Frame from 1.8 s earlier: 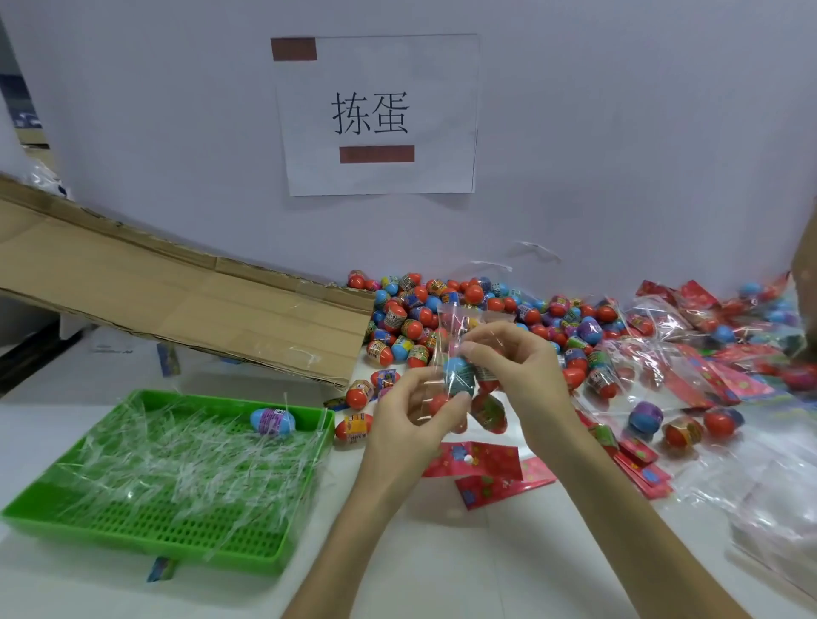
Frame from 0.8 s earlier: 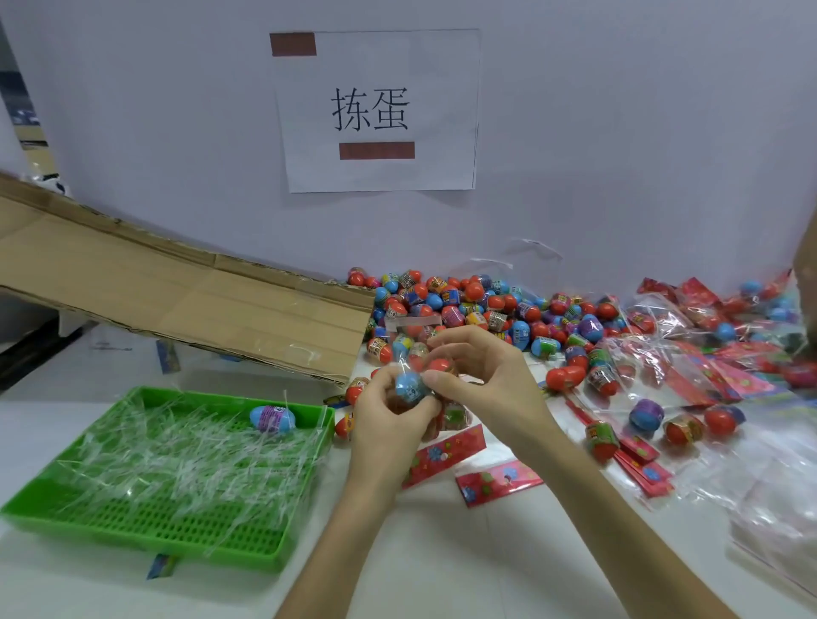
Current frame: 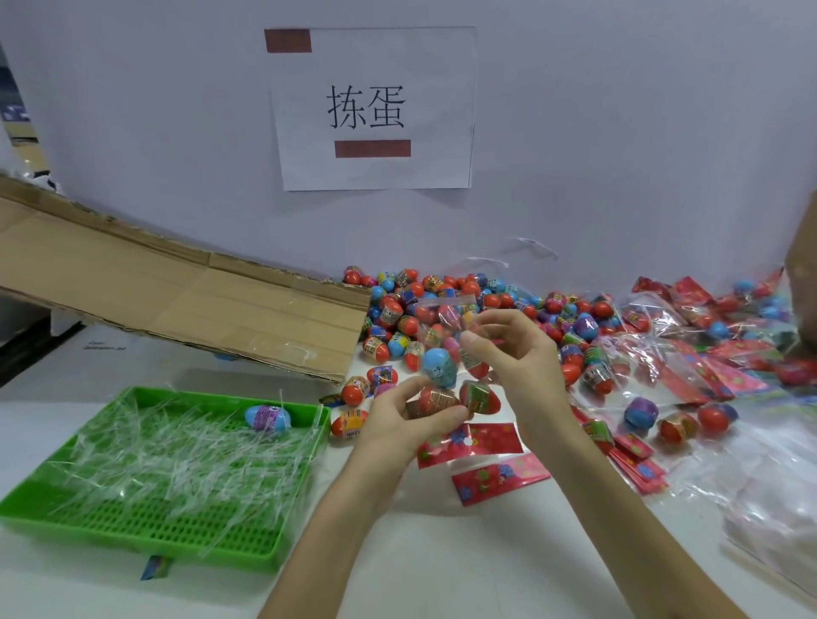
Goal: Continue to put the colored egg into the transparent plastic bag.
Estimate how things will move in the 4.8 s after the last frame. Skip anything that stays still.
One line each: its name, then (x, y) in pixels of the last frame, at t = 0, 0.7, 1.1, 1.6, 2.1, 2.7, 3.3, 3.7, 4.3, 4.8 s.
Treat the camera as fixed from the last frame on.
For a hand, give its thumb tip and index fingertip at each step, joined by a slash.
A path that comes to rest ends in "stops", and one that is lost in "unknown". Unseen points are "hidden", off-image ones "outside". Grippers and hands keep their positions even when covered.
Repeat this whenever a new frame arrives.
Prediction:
clear red-header bag with one blue and three red eggs: (457, 387) (436, 402) (418, 405) (419, 398) (417, 403) (419, 402) (417, 405) (417, 410) (416, 410) (400, 397)
left hand: (478, 415)/(459, 386) (444, 377)/(434, 369) (400, 362)/(411, 367) (376, 357)/(392, 347) (375, 356)/(399, 354) (378, 358)/(398, 355) (374, 362)/(397, 355) (380, 364)/(400, 358) (373, 368)/(387, 360) (344, 362)/(362, 355)
right hand: (462, 333)/(472, 322) (441, 359)/(450, 344) (431, 367)/(431, 359) (440, 361)/(431, 353) (428, 365)/(426, 360) (435, 364)/(431, 359) (436, 370)/(434, 359) (437, 378)/(433, 364) (441, 357)/(441, 360) (420, 411)/(434, 425)

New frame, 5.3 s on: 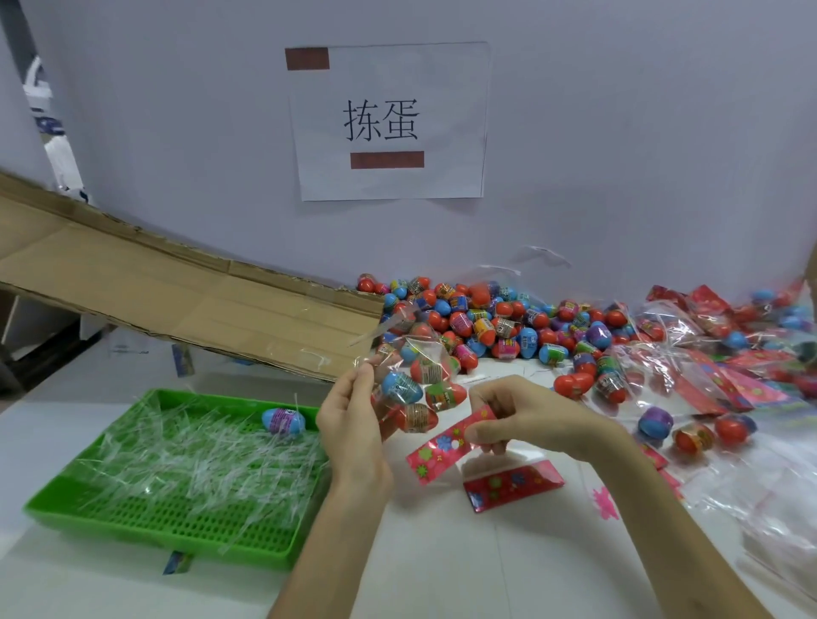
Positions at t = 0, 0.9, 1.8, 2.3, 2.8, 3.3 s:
clear red-header bag with one blue and three red eggs: (421, 401) (408, 392) (435, 419) (440, 429) (452, 442) (451, 447)
left hand: (368, 362)/(383, 357) (350, 360)/(364, 353) (392, 367)/(408, 359) (401, 370)/(413, 354) (430, 379)/(445, 357) (423, 387)/(450, 369)
right hand: (461, 430)/(478, 430) (448, 410)/(438, 386) (465, 364)/(470, 374) (451, 372)/(461, 364) (438, 371)/(437, 356) (448, 377)/(448, 377)

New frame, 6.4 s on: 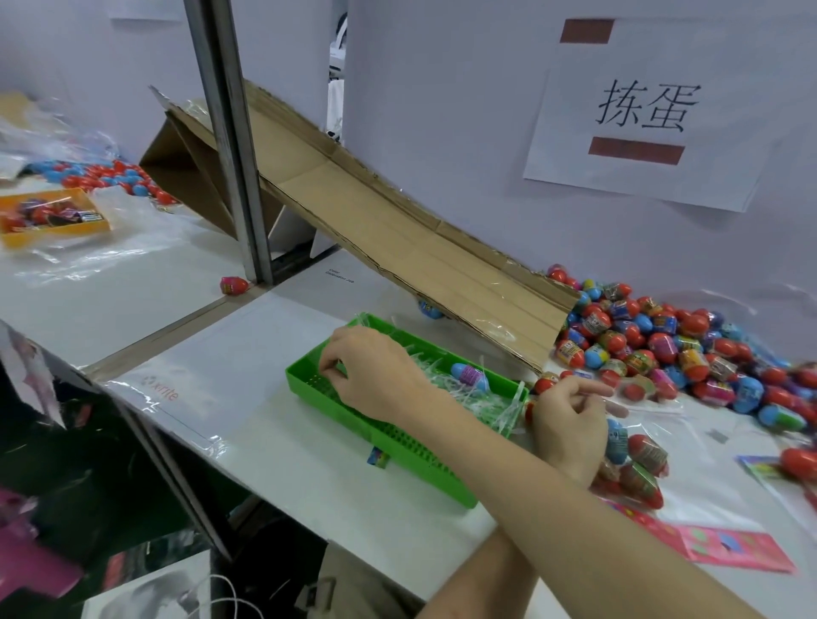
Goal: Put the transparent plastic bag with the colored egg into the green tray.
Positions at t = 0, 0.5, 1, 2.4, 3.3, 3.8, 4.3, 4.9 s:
clear red-header bag with one blue and three red eggs: hidden hidden (625, 460) (686, 452) (688, 459) (709, 464) (731, 478) (720, 474)
right hand: (335, 363)/(327, 374) (343, 385)/(327, 368) (703, 358)/(695, 350) (707, 410)/(695, 395) (722, 413)/(718, 396) (737, 415)/(743, 410) (761, 426)/(791, 453) (758, 439)/(780, 450)

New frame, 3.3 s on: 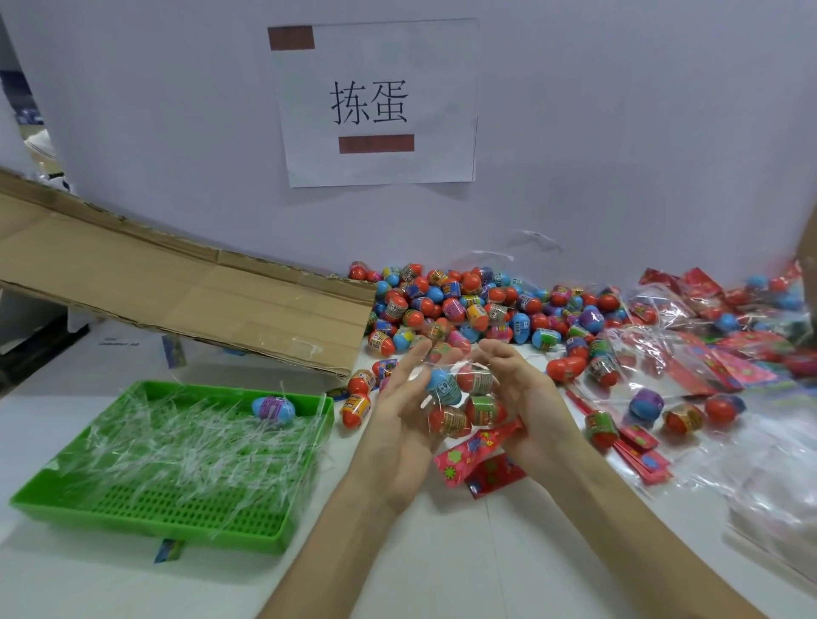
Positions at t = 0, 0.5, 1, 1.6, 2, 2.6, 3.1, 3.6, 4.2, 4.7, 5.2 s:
clear red-header bag with one blue and three red eggs: (465, 408) (470, 409) (482, 416) (490, 411) (494, 405) (496, 404) (493, 398) (471, 380) (459, 376) (459, 375) (474, 381)
left hand: (433, 367)/(440, 342) (437, 366)/(448, 366) (437, 384)/(437, 405) (458, 379)/(450, 400) (469, 393)/(469, 398) (471, 403)/(465, 415) (473, 397)/(464, 402) (453, 382)/(447, 388) (431, 375)/(430, 381) (435, 380)/(425, 373) (438, 386)/(453, 366)
right hand: (482, 358)/(471, 346) (489, 356)/(485, 352) (498, 361)/(514, 377) (510, 369)/(515, 375) (520, 372)/(525, 376) (521, 368)/(536, 372) (519, 368)/(533, 375) (481, 362)/(489, 358) (491, 351)/(489, 364) (484, 359)/(473, 367) (500, 369)/(470, 370)

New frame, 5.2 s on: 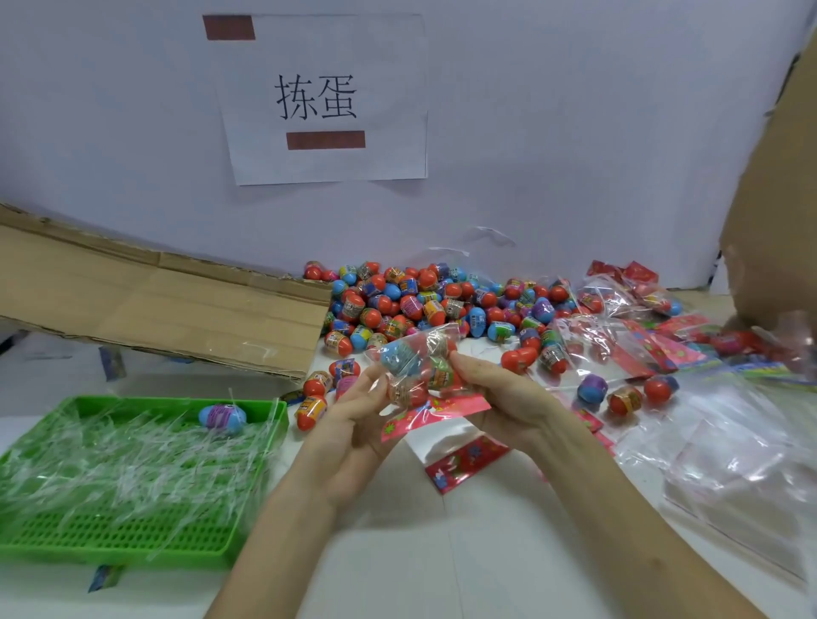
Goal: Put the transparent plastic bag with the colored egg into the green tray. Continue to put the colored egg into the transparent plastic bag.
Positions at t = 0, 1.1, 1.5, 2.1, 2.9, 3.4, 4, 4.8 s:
clear red-header bag with one blue and three red eggs: (426, 376) (590, 193) hidden hidden hidden hidden hidden hidden
filled egg bag with pink-red header: (686, 329) (686, 329) (705, 305) (688, 309) (542, 348) hidden hidden hidden
crinkled clear bag of eggs: (606, 296) (606, 296) (606, 296) (606, 296) (606, 296) (606, 296) (621, 307) (668, 208)
left hand: (392, 383)/(406, 363) (361, 360)/(385, 371) (375, 366)/(395, 376) (381, 367)/(401, 378) (384, 367)/(402, 381) (389, 374)/(405, 387) (405, 383)/(417, 405) (402, 383)/(419, 404)
right hand: (450, 363)/(423, 366) (608, 244)/(608, 233) (667, 321)/(655, 311) (685, 340)/(722, 321) (571, 334)/(558, 321) (628, 327)/(618, 321) (642, 308)/(638, 300) (656, 262)/(667, 255)

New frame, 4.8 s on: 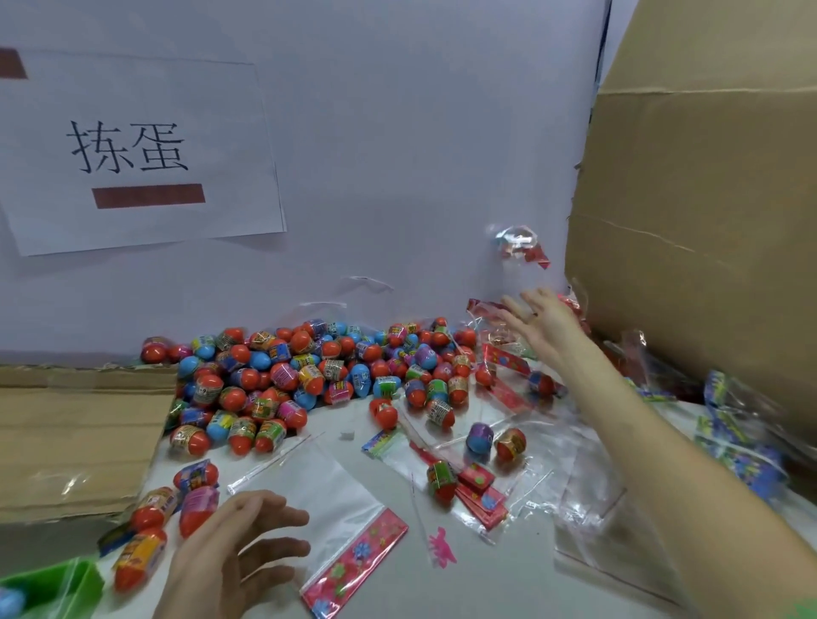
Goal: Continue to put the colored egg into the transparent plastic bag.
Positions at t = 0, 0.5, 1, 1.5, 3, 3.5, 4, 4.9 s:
empty clear bag with red header: (322, 517) (322, 517) (322, 517) (322, 517) (322, 517) (322, 517) (334, 531) (316, 480)
red-header bag of red and dark blue eggs: (495, 316) (505, 319) (496, 295) (351, 399) hidden hidden hidden hidden
left hand: (265, 489)/(288, 512) (275, 489)/(293, 516) (271, 492)/(292, 514) (297, 504)/(291, 464) (269, 493)/(287, 495) (329, 544)/(328, 514) (319, 537)/(320, 519) (256, 482)/(267, 505)
right hand: (519, 298)/(528, 289) (500, 328)/(509, 341) (501, 301)/(522, 286) (370, 424)/(368, 392) (491, 396)/(476, 382) (381, 401)/(368, 389) (313, 561)/(306, 513) (324, 461)/(322, 459)

